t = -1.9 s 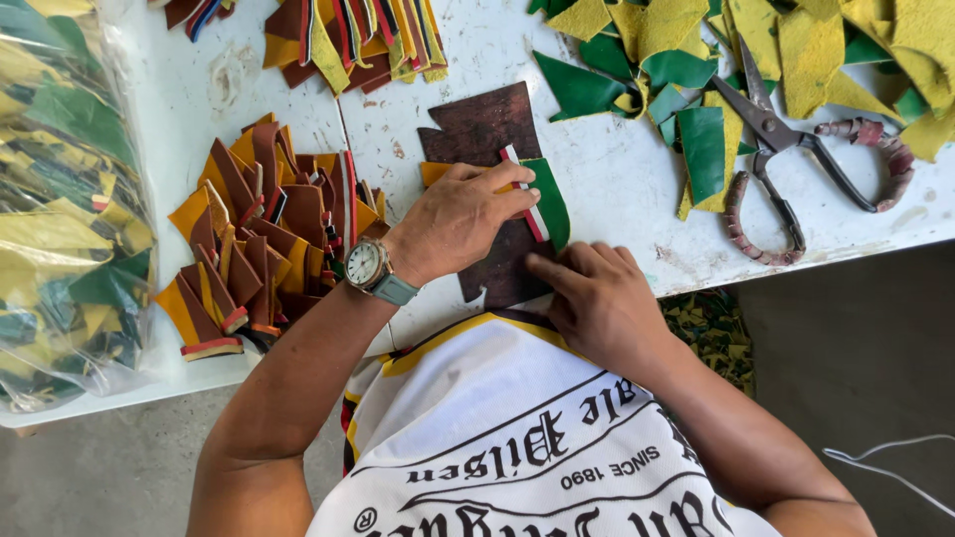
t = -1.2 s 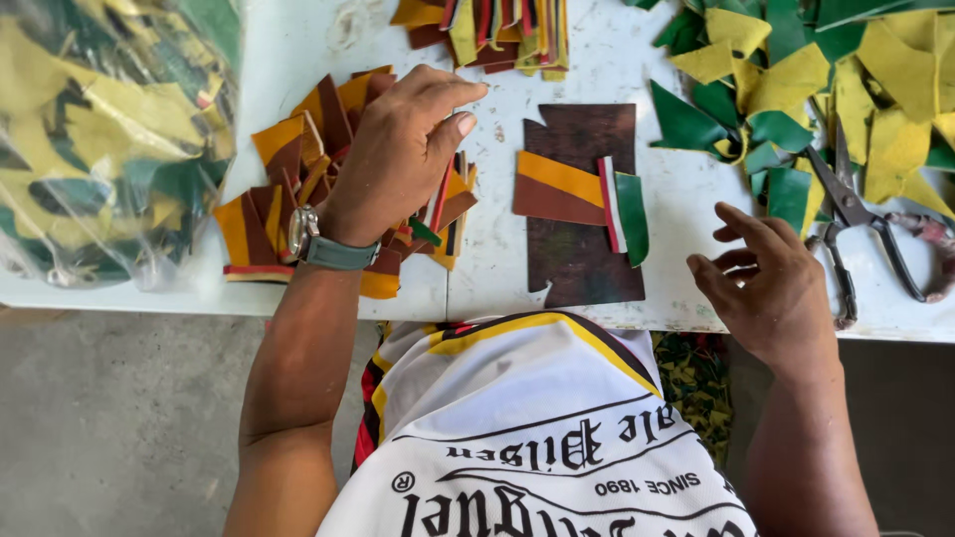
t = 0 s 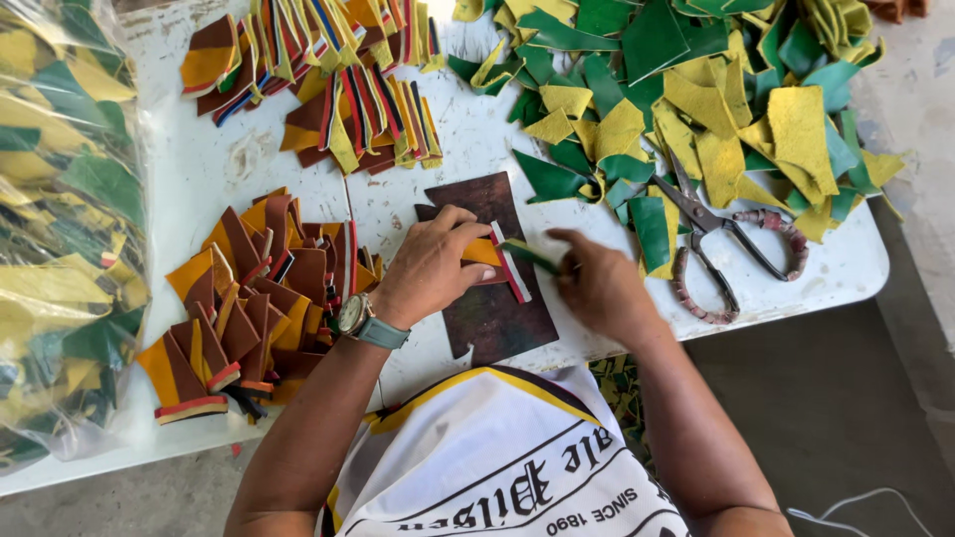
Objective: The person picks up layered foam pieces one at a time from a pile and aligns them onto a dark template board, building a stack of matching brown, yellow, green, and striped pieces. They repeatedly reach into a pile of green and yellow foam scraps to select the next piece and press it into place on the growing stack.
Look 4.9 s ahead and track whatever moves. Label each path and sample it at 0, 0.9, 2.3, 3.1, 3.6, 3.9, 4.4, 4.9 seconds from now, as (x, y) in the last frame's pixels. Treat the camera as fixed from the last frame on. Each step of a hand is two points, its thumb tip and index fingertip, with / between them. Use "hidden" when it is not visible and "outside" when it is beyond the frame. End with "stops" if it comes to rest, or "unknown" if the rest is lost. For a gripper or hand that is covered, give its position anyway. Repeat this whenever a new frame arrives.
narrow green foam strip: (530, 257) (586, 218) stops
pointed jagged green foam piece: (548, 178) (584, 134) (598, 263) stops
large yellow foam scrap: (800, 134) (800, 134) (800, 134) (790, 126) (784, 140) (696, 98) (704, 87) (704, 87)
left hand: (489, 271)/(487, 226) (470, 200)/(462, 175) (442, 217)/(432, 200) (442, 228)/(431, 210) (430, 229)/(421, 211) (451, 231)/(442, 212) (425, 239)/(416, 221) (441, 243)/(434, 222)
right hand: (561, 280)/(553, 230) (590, 153)/(601, 144) (859, 91)/(865, 73) (697, 193)/(730, 159) (797, 154)/(824, 145) (709, 133)/(715, 111) (863, 137)/(865, 142) (799, 124)/(810, 116)

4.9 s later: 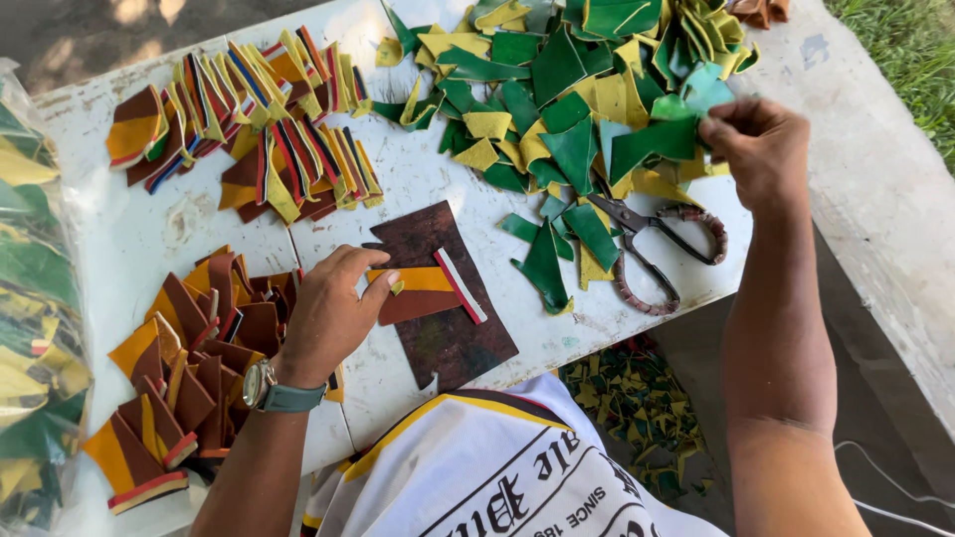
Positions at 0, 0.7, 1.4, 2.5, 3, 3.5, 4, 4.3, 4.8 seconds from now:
notched green foam piece: (652, 145) (652, 145) (652, 145) (481, 278) (482, 274) (483, 266) (489, 264) (488, 265) (559, 157)
left hand: (392, 276)/(382, 257) (394, 282)/(386, 261) (392, 282)/(384, 264) (446, 328)/(454, 298) (427, 303)/(426, 275) (427, 310)/(419, 272) stops
right hand: (704, 123)/(712, 114) (748, 85)/(755, 77) (673, 169)/(683, 137) (480, 256)/(489, 239) (516, 249)/(513, 221) (508, 298)/(500, 272) (515, 284)/(504, 249) (510, 299)/(514, 274) (552, 216)/(561, 207)

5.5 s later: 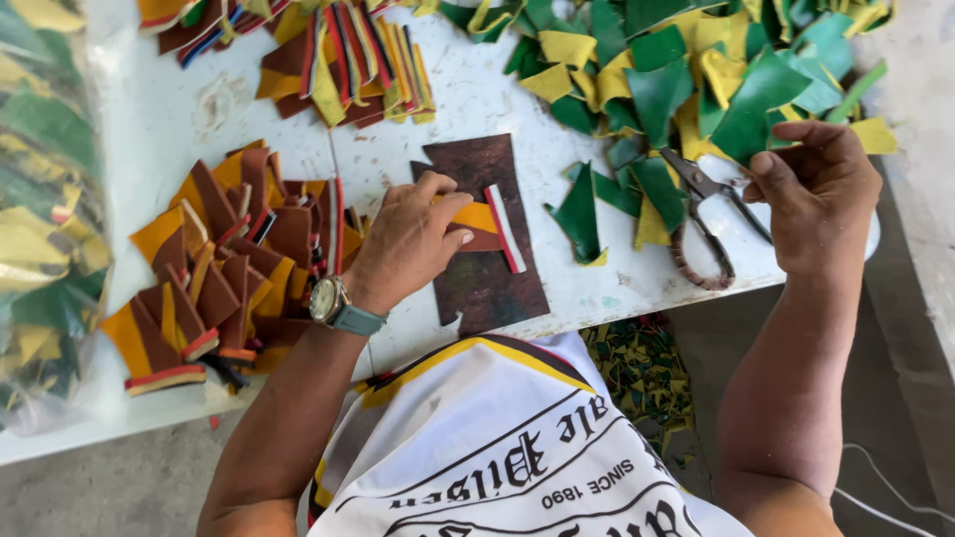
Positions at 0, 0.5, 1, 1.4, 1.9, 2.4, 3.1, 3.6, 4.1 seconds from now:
brown and yellow foam piece with red-white strip: (480, 225) (471, 227) stops
pointed jagged green foam piece: (577, 213) (552, 198) (526, 182) (532, 206) (514, 211) (499, 230) (506, 234) (504, 231) (501, 227)
notched green foam piece: (758, 104) (723, 154) stops
left hand: (474, 240)/(474, 202) (589, 218)/(590, 217) (535, 146)/(547, 120) (542, 150)/(542, 128) (491, 172)/(487, 145) (481, 237)/(494, 187) (468, 245)/(497, 187) (469, 245)/(487, 197) (474, 243)/(471, 191)
right hand: (760, 155)/(775, 139) (771, 248)/(788, 208) (817, 519)/(801, 454) (553, 231)/(566, 183) (539, 208)/(560, 195) (539, 227)/(550, 223) (535, 239)/(535, 218) (533, 232)/(535, 210) (533, 225)/(539, 202)

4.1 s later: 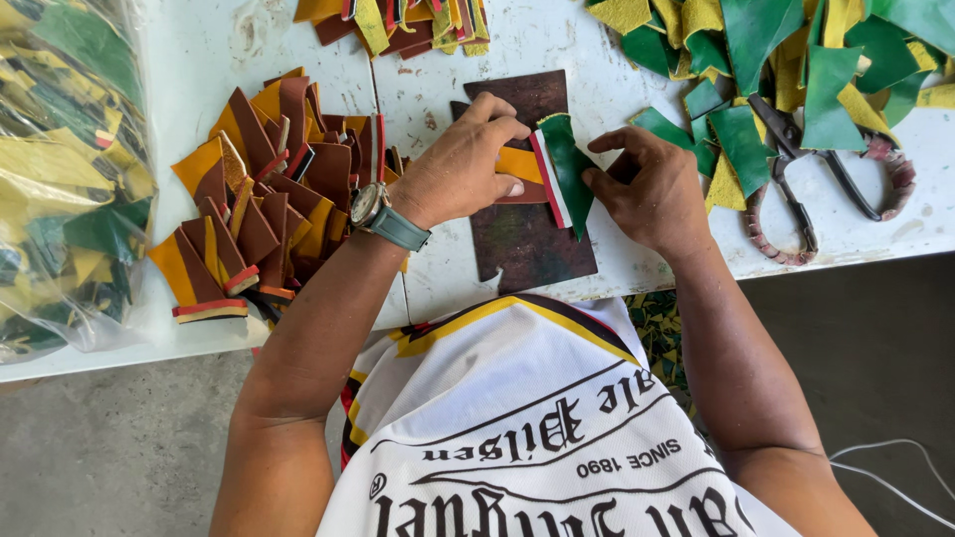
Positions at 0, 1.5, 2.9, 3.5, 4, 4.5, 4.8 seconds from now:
left hand: (522, 191)/(523, 133) (515, 205)/(549, 176) (519, 206)/(526, 171) (518, 203)/(546, 164) (511, 210)/(548, 174) (532, 180)/(526, 148) (543, 172)/(530, 147)
right hand: (589, 175)/(598, 149) (598, 149)/(592, 143) (602, 170)/(597, 148) (599, 175)/(592, 153) (594, 179)/(593, 134) (587, 178)/(588, 149) (573, 170)/(562, 167)

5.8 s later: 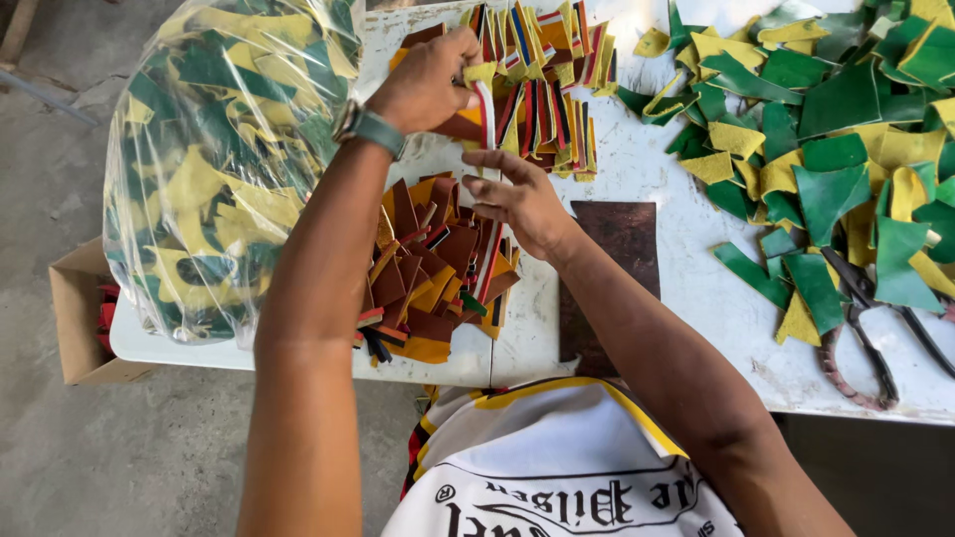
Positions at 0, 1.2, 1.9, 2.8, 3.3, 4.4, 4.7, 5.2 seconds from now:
pointed jagged green foam piece: (483, 97) (490, 123) hidden hidden hidden hidden hidden hidden
brown and yellow foam piece with red-tan strip: (324, 313) (324, 313) (294, 281) (409, 299) (412, 300) (610, 264) (604, 269) (599, 277)
left hand: (488, 101)/(479, 65) (360, 287)/(349, 248) (293, 296)/(287, 284) (415, 263)/(395, 231) (411, 316)/(407, 278) (619, 253)/(619, 239) (613, 255)/(612, 242) (609, 257)/(605, 234)
right hand: (473, 187)/(467, 159) (497, 314)/(476, 275) (416, 367)/(376, 313) (469, 333)/(460, 249) (530, 358)/(523, 304) (656, 375)/(666, 340) (648, 383)/(657, 352) (640, 383)/(651, 351)

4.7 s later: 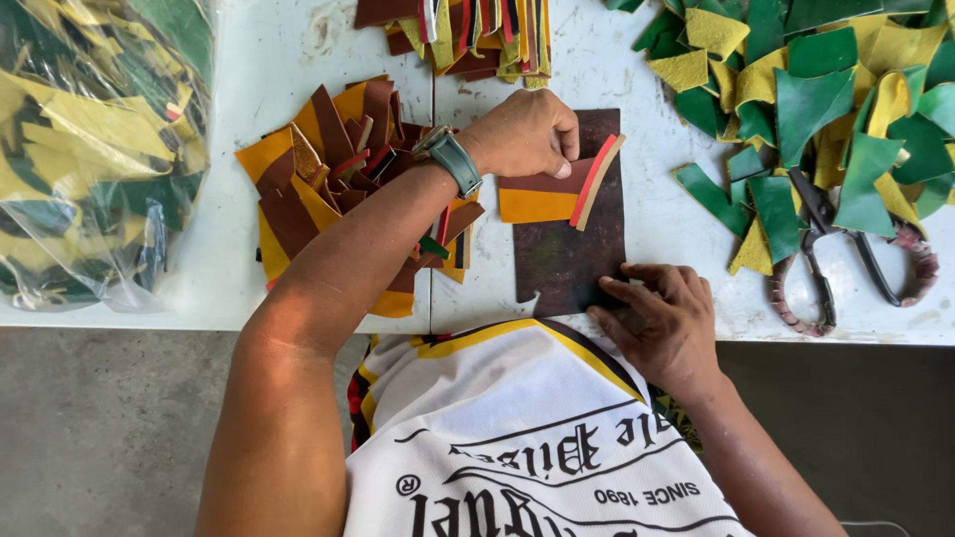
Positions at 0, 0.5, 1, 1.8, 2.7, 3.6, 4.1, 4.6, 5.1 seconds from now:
wide four-sided green foam piece: outside outside outside (803, 8) (639, 204) (856, 100) (924, 121) stops
left hand: (565, 172)/(565, 158) (561, 176)/(557, 149) (559, 148)/(548, 125) (548, 151)/(535, 133) (554, 204)/(545, 161) (550, 207)/(538, 161) (549, 206)/(540, 161) (555, 205)/(544, 160) (623, 19)/outside
right hand: (597, 313)/(608, 281) (589, 314)/(601, 282) outside outside (643, 217)/(666, 166) (891, 118)/(916, 96) (940, 103)/outside (891, 1)/outside (674, 83)/(695, 16)

